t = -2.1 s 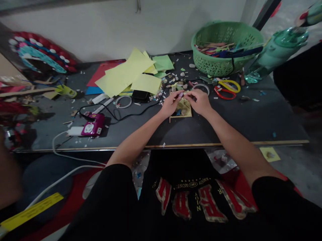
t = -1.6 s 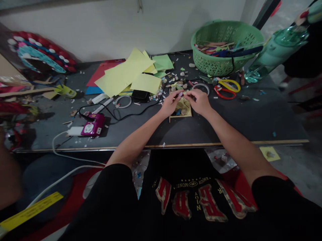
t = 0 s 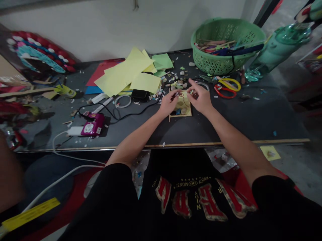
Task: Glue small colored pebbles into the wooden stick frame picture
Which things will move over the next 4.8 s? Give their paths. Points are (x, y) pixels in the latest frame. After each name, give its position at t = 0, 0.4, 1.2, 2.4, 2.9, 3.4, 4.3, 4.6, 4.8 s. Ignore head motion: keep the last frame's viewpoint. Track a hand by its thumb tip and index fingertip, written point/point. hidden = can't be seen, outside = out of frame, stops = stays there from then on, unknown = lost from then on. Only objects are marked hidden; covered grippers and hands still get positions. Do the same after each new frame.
left hand: (178, 96)/(181, 92) (176, 93)/(180, 93) (179, 95)/(182, 91) (182, 96)/(182, 95) (182, 98)/(181, 98) (182, 98)/(181, 98) stops
right hand: (188, 95)/(186, 82) (186, 98)/(182, 92) (185, 98)/(181, 93) (181, 100)/(180, 96) stops

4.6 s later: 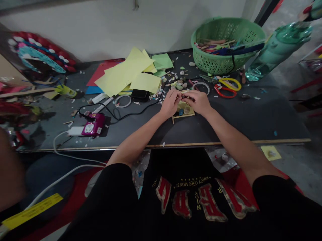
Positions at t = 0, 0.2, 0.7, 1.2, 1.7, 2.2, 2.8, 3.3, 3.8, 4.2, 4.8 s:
left hand: (182, 98)/(181, 100) (181, 98)/(180, 100) (171, 90)/(172, 91) (175, 94)/(177, 86) (183, 101)/(185, 95) (181, 97)/(178, 84) (176, 100)/(180, 96) (176, 101)/(180, 100) (176, 101)/(180, 100) (175, 101)/(179, 101) (171, 101)/(175, 100)
right hand: (182, 100)/(180, 97) (182, 98)/(180, 96) (183, 96)/(182, 94) (186, 93)/(184, 90) (182, 99)/(181, 99) (186, 94)/(186, 97) (184, 116)/(192, 113) (185, 117)/(193, 113) (185, 116)/(196, 111) (184, 115)/(197, 111) (191, 91)/(197, 96)

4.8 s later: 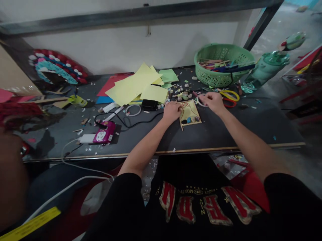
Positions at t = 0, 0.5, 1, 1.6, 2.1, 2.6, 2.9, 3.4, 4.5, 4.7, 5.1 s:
small white glue tube: hidden (196, 98) (190, 103) (190, 104) (191, 106) (205, 91) hidden hidden hidden hidden hidden
left hand: (179, 109)/(182, 109) (179, 108)/(182, 106) (186, 106)/(188, 100) (188, 105)/(188, 102) (189, 109)/(187, 110) (188, 110)/(185, 111) (182, 103)/(183, 101) (187, 106)/(189, 105) (164, 101)/(165, 100) (163, 98)/(166, 95) (169, 97)/(171, 92)
right hand: (198, 101)/(203, 105) (197, 101)/(197, 102) (190, 105)/(187, 104) (190, 106)/(187, 107) (190, 109)/(189, 111) (204, 95)/(200, 98) (204, 98)/(206, 94) (190, 103)/(190, 104) (200, 99)/(199, 97) (199, 100)/(198, 98) (198, 101)/(195, 99)

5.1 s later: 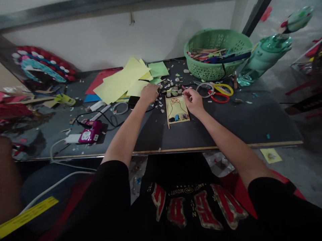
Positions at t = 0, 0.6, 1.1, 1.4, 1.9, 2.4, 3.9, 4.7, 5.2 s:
left hand: (157, 94)/(160, 87) (158, 93)/(160, 91) (170, 101)/(168, 97) (175, 107)/(171, 97) (168, 97)/(168, 91) (168, 103)/(171, 100) (168, 102)/(166, 104) (157, 97)/(161, 95) (159, 98)/(162, 97)
right hand: (186, 97)/(183, 95) (185, 98)/(181, 95) (178, 101)/(179, 95) (175, 105)/(178, 94) (174, 105)/(177, 95) (173, 113)/(169, 103) (175, 115)/(169, 108) (176, 121)/(166, 109) (176, 122)/(165, 112)

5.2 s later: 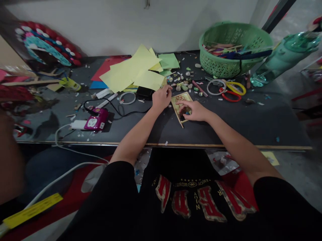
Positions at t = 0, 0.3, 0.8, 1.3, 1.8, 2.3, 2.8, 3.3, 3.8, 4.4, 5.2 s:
left hand: (168, 91)/(171, 90) (172, 97)/(172, 97) (172, 101)/(171, 102) (176, 105)/(171, 106) (181, 102)/(180, 101) (188, 99)/(187, 94) (186, 97)/(185, 92) stops
right hand: (185, 116)/(175, 105) (185, 116)/(174, 104) (184, 110)/(178, 94) (189, 92)/(192, 82) (191, 91)/(193, 83) (191, 91)/(190, 87) (190, 92)/(190, 88) (187, 95)/(188, 97) (188, 94)/(187, 96) (187, 96)/(185, 94) (186, 96)/(187, 95)

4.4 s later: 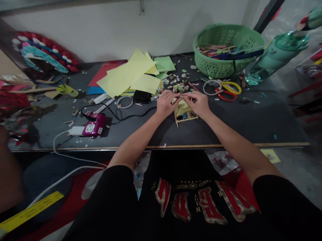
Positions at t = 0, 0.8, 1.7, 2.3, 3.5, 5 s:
black smartphone: (142, 96) (142, 96) (147, 88) (146, 88) (147, 86) (143, 98)
left hand: (182, 100)/(179, 96) (181, 99)/(180, 93) (147, 88)/(139, 82) (144, 88)/(138, 84) (152, 86)/(140, 84) (185, 98)/(188, 93)

